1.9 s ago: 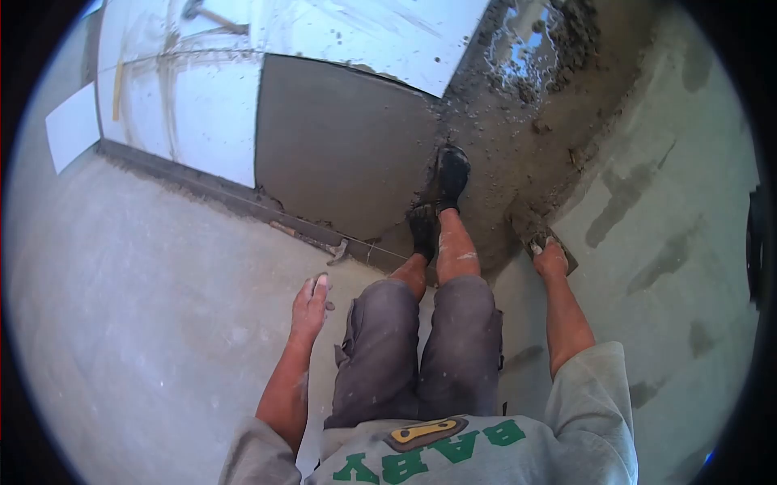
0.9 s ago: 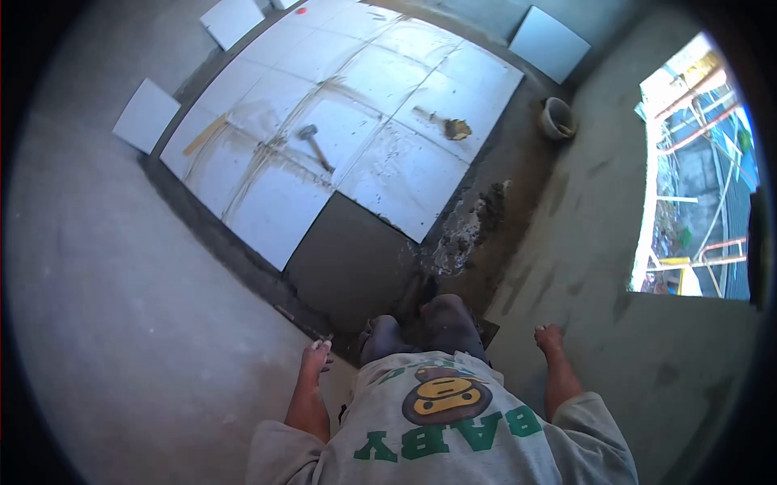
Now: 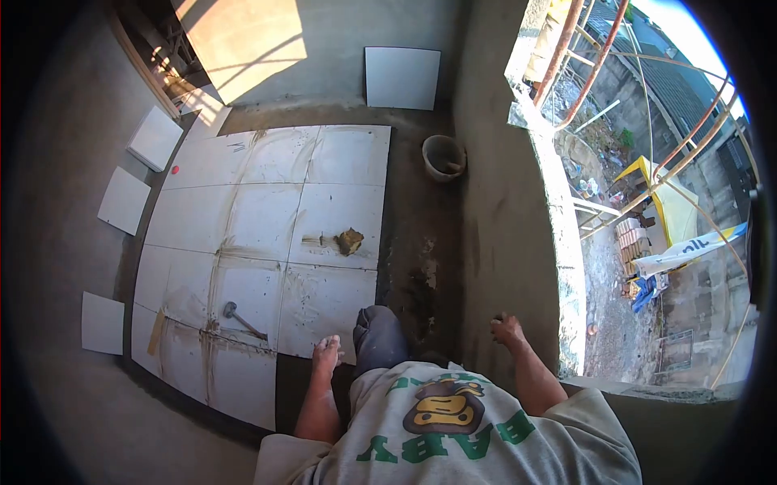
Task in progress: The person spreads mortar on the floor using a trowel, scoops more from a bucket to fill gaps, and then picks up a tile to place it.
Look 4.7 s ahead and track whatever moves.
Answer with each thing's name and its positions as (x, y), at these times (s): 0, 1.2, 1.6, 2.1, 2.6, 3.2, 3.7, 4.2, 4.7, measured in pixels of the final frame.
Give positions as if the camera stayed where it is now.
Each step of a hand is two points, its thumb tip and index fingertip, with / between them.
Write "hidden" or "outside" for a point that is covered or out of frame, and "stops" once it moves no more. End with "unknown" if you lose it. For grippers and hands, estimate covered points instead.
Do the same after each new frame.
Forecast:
white plastic bucket with wire handle: (443, 159) (443, 159) (442, 160) (448, 166) (414, 128) (356, 182) (312, 308) (289, 443) outside
mason's trowel with wooden handle: (450, 165) (450, 165) (447, 164) (451, 172) (418, 133) (364, 186) (322, 312) (297, 442) outside
left hand: (336, 337)/(336, 339) (328, 243)/(332, 251) (365, 129)/(362, 141) (362, 168)/(361, 185) (361, 213)/(361, 229) (466, 339)/(468, 340) (455, 415)/(458, 422) (400, 478)/(407, 479) outside
right hand: (493, 323)/(494, 324) (441, 150)/(447, 151) (428, 142)/(427, 141) (458, 150)/(456, 151) (425, 117)/(425, 117) (348, 157)/(350, 157) (294, 290)/(296, 282) (282, 445)/(282, 433) outside

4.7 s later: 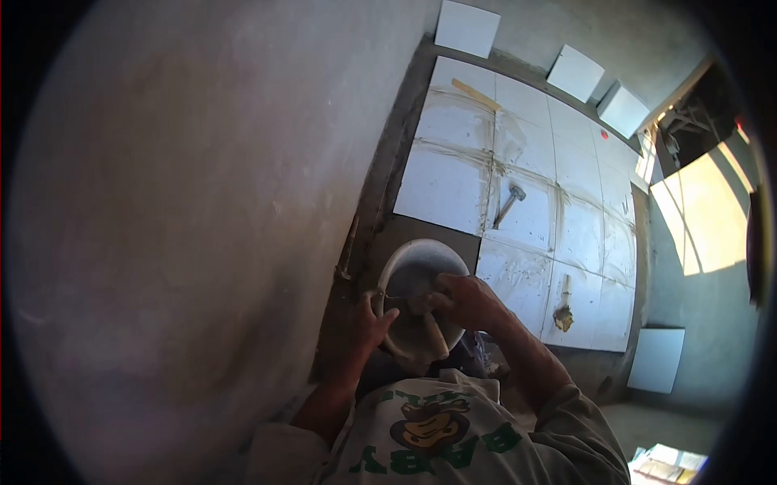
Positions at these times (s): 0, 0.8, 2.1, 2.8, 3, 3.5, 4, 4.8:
white plastic bucket with wire handle: (424, 299) (433, 310) (386, 294) (378, 296) (390, 301) (423, 296) (461, 304) (391, 291)
mason's trowel with wooden handle: (426, 310) (428, 324) (386, 289) (395, 312) (389, 333) (409, 320) (447, 317) (461, 284)
left hand: (406, 315)/(374, 293) (396, 303)/(385, 300) (368, 275)/(360, 269) (375, 276)/(363, 273) (386, 283)/(373, 279) (387, 288)/(376, 290) (416, 302)/(404, 304) (359, 311)/(353, 312)
right hand: (433, 297)/(442, 294) (455, 298)/(470, 285) (398, 323)/(403, 311) (411, 345)/(418, 333) (405, 362)/(408, 350) (425, 361)/(426, 347) (453, 357)/(455, 352) (455, 314)/(457, 316)

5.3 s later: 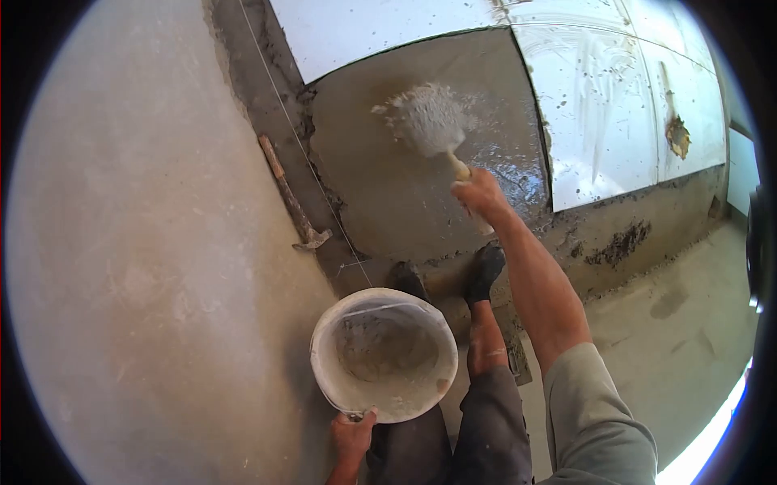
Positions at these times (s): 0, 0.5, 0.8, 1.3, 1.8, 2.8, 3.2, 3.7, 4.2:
white plastic bucket with wire handle: (384, 354) (399, 345) (399, 344) (402, 337) (405, 331) (386, 309) (396, 281) (414, 279) (387, 299)
mason's trowel with wooden handle: (444, 136) (428, 104) (482, 92) (472, 86) (489, 182) (454, 247) (466, 256) (438, 292) (418, 322)
left hand: (373, 412)/(368, 412) (388, 402)/(382, 400) (388, 399)/(382, 398) (390, 393)/(384, 392) (393, 388)/(389, 389) (377, 365)/(373, 363) (385, 336)/(377, 338) (405, 325)/(392, 326) (366, 353)/(356, 352)
right hand: (458, 183)/(460, 181) (446, 153)/(452, 155) (487, 134)/(492, 138) (477, 130)/(480, 133) (509, 228)/(515, 220) (498, 293)/(506, 280) (515, 305)/(521, 295) (474, 313)/(477, 310) (465, 351)/(467, 335)

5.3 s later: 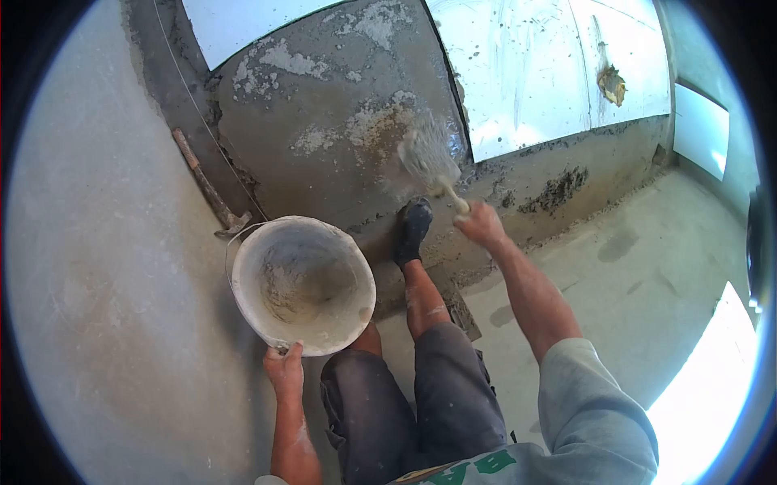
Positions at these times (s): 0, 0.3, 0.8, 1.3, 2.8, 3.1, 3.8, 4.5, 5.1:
white plastic bucket with wire handle: (303, 286) (314, 276) (342, 276) (330, 277) (329, 280) (297, 291) (295, 309) (322, 297) (334, 288)
mason's trowel with wooden handle: (436, 169) (443, 87) (454, 172) (448, 160) (377, 288) (353, 220) (321, 193) (379, 183) (440, 103)
left hand: (297, 342)/(293, 336) (308, 336)/(304, 331) (332, 335)/(325, 327) (324, 339)/(317, 331) (324, 334)/(315, 337) (303, 346)/(300, 344) (301, 360)/(298, 356) (319, 353)/(315, 350) (326, 344)/(321, 341)
right hand: (458, 220)/(466, 211) (466, 128)/(474, 128) (468, 213)/(472, 214) (454, 200)/(457, 208) (430, 310)/(424, 296) (410, 241)/(411, 228) (377, 215)/(378, 200) (420, 221)/(424, 208) (442, 146)/(445, 152)

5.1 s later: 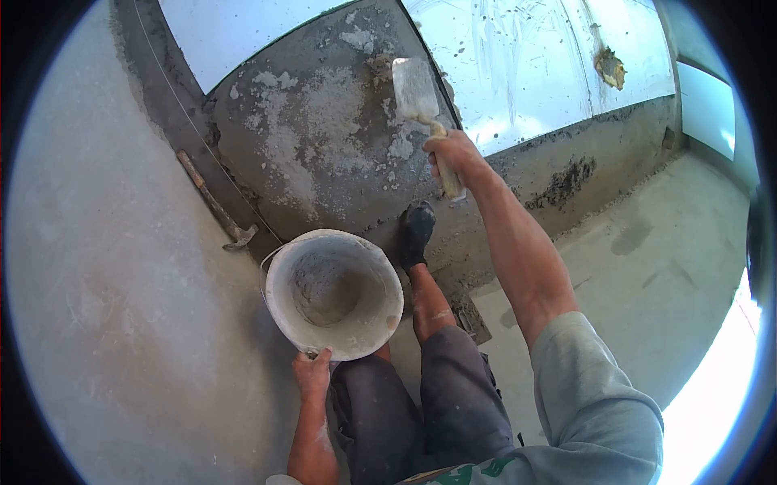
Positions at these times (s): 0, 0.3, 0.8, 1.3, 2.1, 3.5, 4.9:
white plastic bucket with wire handle: (334, 295) (340, 287) (346, 289) (335, 275) (341, 274) (304, 325) (305, 305)
mason's trowel with wooden handle: (421, 105) (434, 142) (451, 194) (413, 264) (386, 279) (345, 257) (334, 314)
left hand: (327, 348)/(323, 345) (335, 344)/(331, 342) (338, 343)/(334, 338) (334, 334)/(327, 338) (329, 334)/(320, 333) (299, 373)/(297, 371) (301, 364)/(296, 358)
right hand: (427, 149)/(431, 154) (444, 178)/(448, 182) (456, 224)/(456, 231) (452, 312)/(459, 291) (433, 317)/(435, 297) (372, 289)/(381, 277) (384, 346)/(385, 324)

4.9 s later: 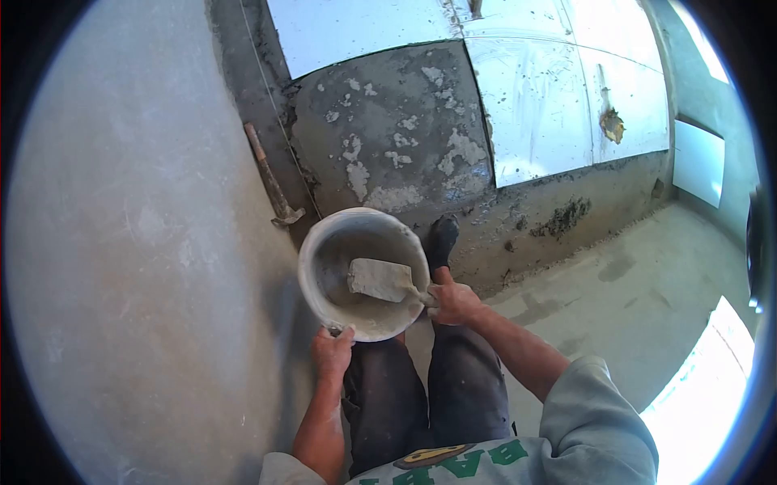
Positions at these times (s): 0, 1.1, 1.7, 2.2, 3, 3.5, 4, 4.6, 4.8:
white plastic bucket with wire handle: (364, 274) (348, 291) (386, 321) (377, 291) (393, 274) (434, 269) (443, 394) (488, 424) (504, 424)
mason's trowel with wooden handle: (391, 284) (401, 290) (409, 293) (440, 303) (512, 151) (550, 227) (455, 392) (484, 408) (483, 375)
left hand: (351, 327)/(344, 324) (340, 344)/(337, 343) (363, 378)/(348, 373) (345, 352)/(335, 349) (378, 323)/(370, 328) (404, 327)/(392, 332) (384, 439)/(368, 441) (435, 461)/(416, 453) (447, 467)/(426, 463)
right hand: (432, 313)/(433, 296) (445, 335)/(451, 319) (439, 334)/(440, 319) (478, 362)/(485, 341) (515, 190)/(520, 186) (548, 291)/(555, 284) (573, 376)/(598, 335) (526, 418)/(533, 396) (515, 390)/(510, 376)

